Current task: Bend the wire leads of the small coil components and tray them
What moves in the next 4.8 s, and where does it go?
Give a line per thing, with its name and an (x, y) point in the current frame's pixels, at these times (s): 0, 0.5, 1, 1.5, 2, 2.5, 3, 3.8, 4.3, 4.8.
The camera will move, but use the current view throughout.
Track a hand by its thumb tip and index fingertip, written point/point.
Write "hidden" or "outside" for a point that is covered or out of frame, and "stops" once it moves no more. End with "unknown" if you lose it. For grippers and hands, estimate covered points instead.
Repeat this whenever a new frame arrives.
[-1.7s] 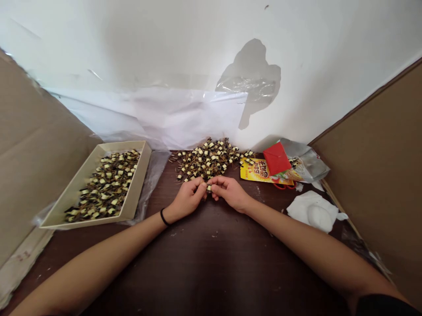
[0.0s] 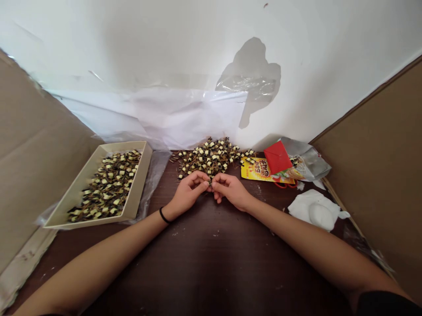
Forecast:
right hand: (209, 185)/(212, 188) (210, 188)/(213, 191) (216, 188)/(212, 194) (216, 189)/(211, 192) (216, 184)/(214, 183) (211, 186)/(210, 184) (210, 187)/(210, 185) (210, 188)/(211, 186) (208, 188)/(208, 183) (209, 188)/(208, 180)

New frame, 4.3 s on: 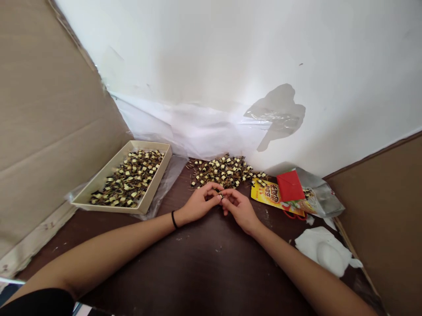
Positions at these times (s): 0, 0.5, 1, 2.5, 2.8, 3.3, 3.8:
right hand: (220, 200)/(220, 195) (221, 200)/(220, 192) (224, 199)/(222, 199) (225, 200)/(222, 206) stops

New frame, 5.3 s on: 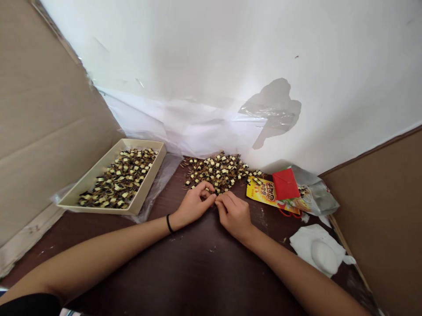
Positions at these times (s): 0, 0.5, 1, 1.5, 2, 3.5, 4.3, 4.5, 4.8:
left hand: (215, 196)/(214, 192) (215, 192)/(212, 187) (217, 193)/(214, 189) (218, 194)/(216, 190) (219, 196)/(216, 190) (218, 197)/(218, 193) (218, 196)/(215, 192) (214, 188)/(212, 182) (213, 189)/(215, 186)
right hand: (218, 200)/(215, 205) (218, 200)/(213, 201) (219, 192)/(218, 191) (215, 198)/(217, 197) (214, 200)/(217, 200) (222, 196)/(218, 199) (223, 195)/(219, 202) (222, 193)/(220, 198) (216, 201)/(212, 201)

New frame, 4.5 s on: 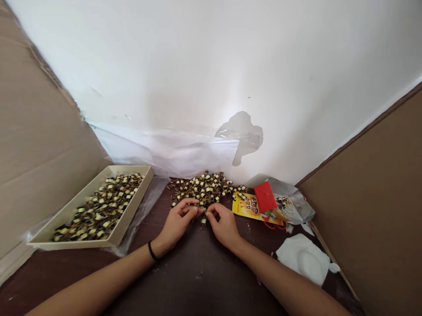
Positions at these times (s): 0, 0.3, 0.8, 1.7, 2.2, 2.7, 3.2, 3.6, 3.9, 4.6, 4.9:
left hand: (199, 207)/(198, 202) (198, 209)/(201, 206) (201, 213)/(200, 213) (202, 217)/(203, 215) (203, 216)/(203, 214) (202, 215)/(199, 214) (202, 217)/(200, 215) (201, 216)/(199, 209) (201, 218)/(201, 211) stops
right hand: (208, 213)/(206, 217) (202, 221)/(198, 222) (204, 216)/(200, 225) (206, 212)/(206, 216) (204, 215)/(205, 217) (208, 214)/(208, 219) (209, 212)/(208, 217) (207, 216)/(206, 222) (208, 215)/(205, 218) (209, 210)/(209, 216) (209, 210)/(208, 215)

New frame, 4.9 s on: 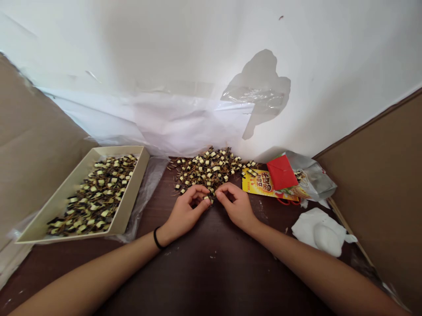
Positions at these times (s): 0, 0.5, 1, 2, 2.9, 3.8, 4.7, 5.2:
right hand: (217, 192)/(216, 197) (217, 197)/(216, 202) (218, 194)/(217, 200) (218, 194)/(216, 199) (211, 204)/(212, 201) (211, 201)/(216, 206) (211, 200)/(211, 202) (211, 199)/(213, 201)

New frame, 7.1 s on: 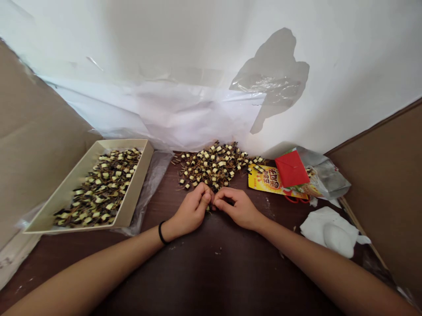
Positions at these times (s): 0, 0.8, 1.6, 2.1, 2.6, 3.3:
left hand: (212, 193)/(210, 202) (218, 200)/(211, 182) (218, 200)/(213, 187) (218, 198)/(215, 190) (217, 199)/(220, 197) (216, 199)/(214, 190)
right hand: (214, 200)/(216, 209) (217, 195)/(219, 200) (220, 190)/(222, 196) (220, 188)/(222, 194) (220, 188)/(221, 192) (221, 195)/(222, 202)

